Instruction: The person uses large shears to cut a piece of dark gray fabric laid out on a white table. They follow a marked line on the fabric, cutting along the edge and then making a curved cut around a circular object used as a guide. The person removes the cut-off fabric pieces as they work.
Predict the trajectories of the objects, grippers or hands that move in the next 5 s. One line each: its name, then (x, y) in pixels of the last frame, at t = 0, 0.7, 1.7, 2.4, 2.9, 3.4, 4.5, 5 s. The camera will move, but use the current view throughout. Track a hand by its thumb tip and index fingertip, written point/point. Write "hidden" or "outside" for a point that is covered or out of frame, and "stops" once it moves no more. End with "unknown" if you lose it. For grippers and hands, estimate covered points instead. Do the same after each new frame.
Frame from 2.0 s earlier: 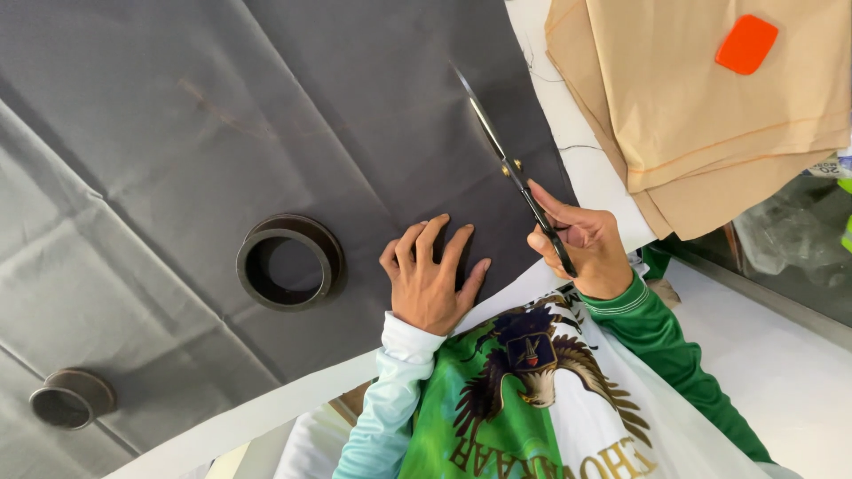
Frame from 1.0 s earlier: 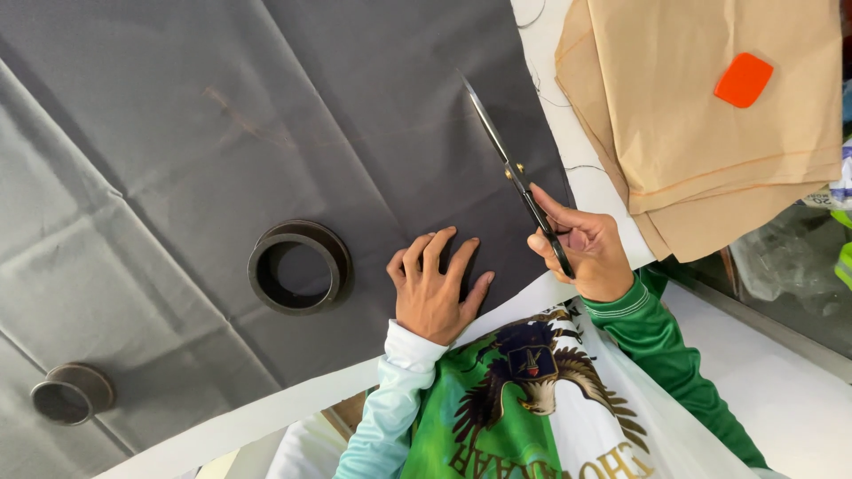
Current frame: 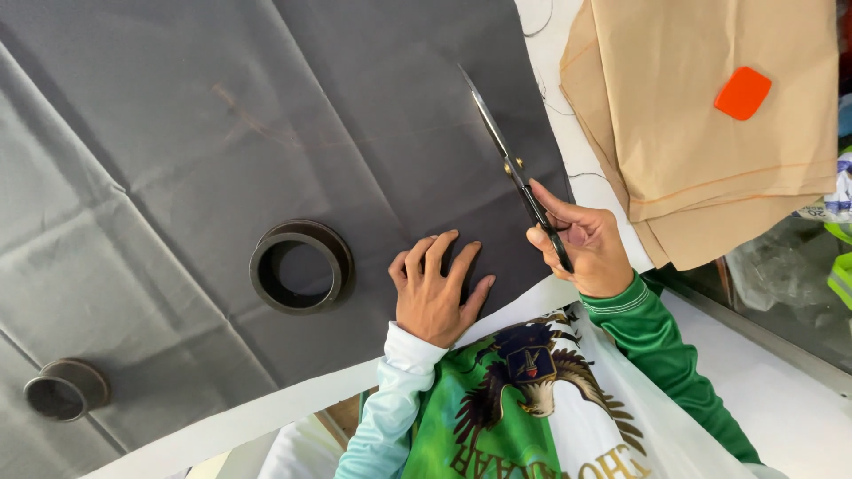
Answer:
large black tailor's shears: (515, 170) (509, 156) (507, 161) (547, 183) (649, 152) (652, 106) (579, 111) (546, 151)
left hand: (492, 275)/(477, 245) (493, 275)/(478, 246) (490, 277)/(475, 248) (508, 418)/(507, 419) (647, 462)/(614, 418) (586, 214)/(597, 240) (482, 116)/(465, 112) (485, 121)/(467, 104)
right hand: (529, 237)/(531, 189) (520, 219)/(523, 173) (513, 216)/(518, 171) (573, 246)/(563, 194) (687, 226)/(668, 156) (718, 154)/(677, 102) (654, 137)/(607, 114) (596, 210)/(574, 166)

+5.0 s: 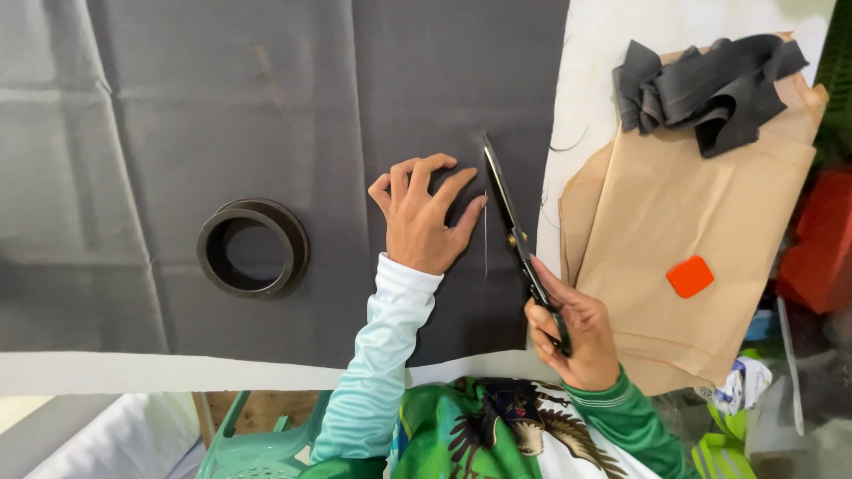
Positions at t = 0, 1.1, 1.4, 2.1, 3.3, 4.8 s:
large black tailor's shears: (519, 245) (506, 244) (505, 242) (503, 240) (603, 185) (617, 147)
right hand: (537, 316)/(536, 268) (507, 312)/(515, 268) (507, 310)/(515, 266) (503, 310)/(512, 258) (668, 225)/(621, 185) (696, 175)/(636, 140)

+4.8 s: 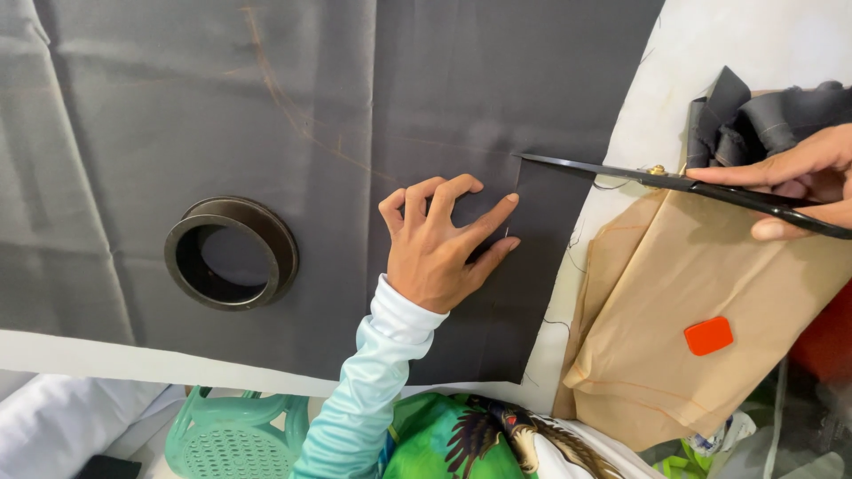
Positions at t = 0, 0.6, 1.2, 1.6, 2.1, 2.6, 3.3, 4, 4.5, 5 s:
large black tailor's shears: (668, 181) (654, 179) (643, 178) (636, 176) (621, 174) (616, 170) (593, 175) (620, 192) (587, 176) (584, 175)
left hand: (516, 228)/(511, 203) (514, 226)/(510, 202) (513, 228)/(508, 203) (512, 228)/(509, 204) (513, 229)/(509, 204) (504, 223)/(507, 199) (499, 223)/(498, 200) (490, 230)/(478, 228) (497, 228)/(495, 212) (498, 230)/(499, 213)
right hand: (752, 235)/(693, 178) (733, 236)/(676, 179) (714, 233)/(665, 176) (711, 230)/(662, 174) (695, 230)/(645, 169) (689, 224)/(638, 167) (671, 232)/(621, 170) (695, 254)/(645, 190) (660, 233)/(610, 171) (658, 232)/(610, 169)

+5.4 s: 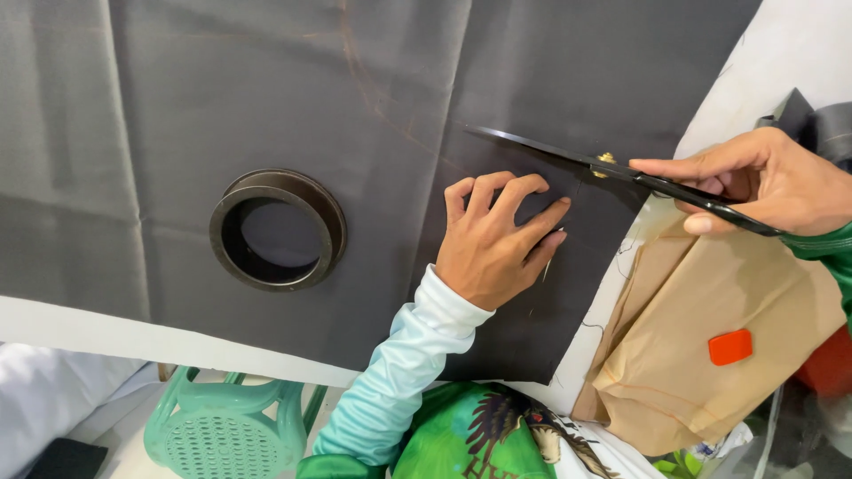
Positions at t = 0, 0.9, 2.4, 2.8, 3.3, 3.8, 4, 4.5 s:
large black tailor's shears: (616, 170) (596, 163) (569, 153) (569, 151) (565, 145) (561, 163) stops
left hand: (557, 224)/(563, 204) (555, 227)/(562, 207) (553, 227)/(558, 207) (557, 229)/(557, 209) (381, 171)/(372, 170) (385, 182)/(359, 120) (388, 189)/(363, 119) (389, 188)/(363, 121)
right hand: (687, 231)/(641, 167) (663, 225)/(618, 159) (640, 215)/(593, 150) (635, 213)/(592, 148) (634, 207)/(589, 152) (629, 216)/(585, 170) (623, 216)/(582, 168) (620, 237)/(586, 171)

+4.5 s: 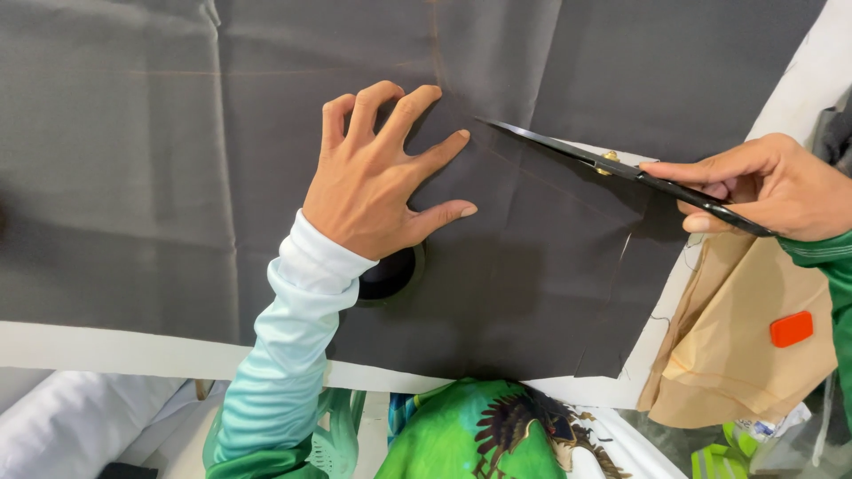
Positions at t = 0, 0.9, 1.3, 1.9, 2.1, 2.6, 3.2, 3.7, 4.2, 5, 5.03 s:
large black tailor's shears: (618, 168) (607, 172) (603, 177) (597, 188) (591, 188) (573, 200) (555, 217) (537, 222) (534, 220) stops
left hand: (484, 203)/(458, 142) (483, 205)/(456, 142) (482, 206)/(456, 141) (478, 203)/(456, 140) (481, 204)/(458, 139) (480, 198)/(457, 139) (474, 190)/(457, 138) (464, 184)/(458, 136) (452, 180)/(443, 139) stops
right hand: (690, 231)/(649, 171) (674, 240)/(640, 176) (665, 247)/(636, 182) (651, 264)/(629, 195) (639, 263)/(619, 195) (610, 279)/(601, 210) (579, 295)/(579, 233) (552, 302)/(560, 238) (546, 302)/(558, 236) stops

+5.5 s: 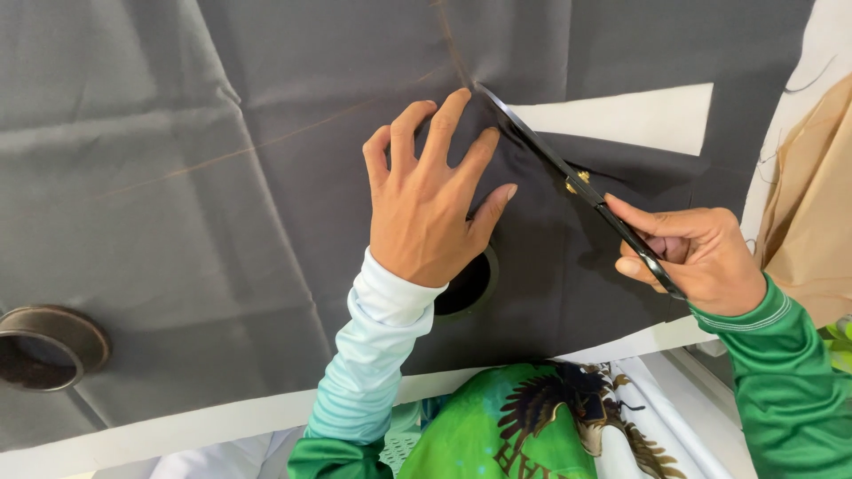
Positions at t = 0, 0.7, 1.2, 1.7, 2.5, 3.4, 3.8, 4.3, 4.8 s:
large black tailor's shears: (583, 188) (568, 185) (564, 187) (553, 189) (541, 186) (664, 194) (804, 236) (806, 199) (805, 102)
left hand: (507, 179)/(487, 140) (508, 180)/(487, 137) (510, 182)/(473, 152) (506, 183)/(470, 154) (505, 184)/(471, 153) (509, 184)/(467, 159) (599, 220)/(597, 177) (663, 258)/(664, 238) (715, 110)/(633, 63)
right hand: (619, 270)/(613, 200) (602, 263)/(596, 196) (596, 271)/(591, 201) (585, 271)/(577, 206) (567, 273)/(566, 206) (712, 271)/(694, 203) (811, 326)/(821, 256) (831, 274)/(835, 220) (821, 178)/(822, 110)

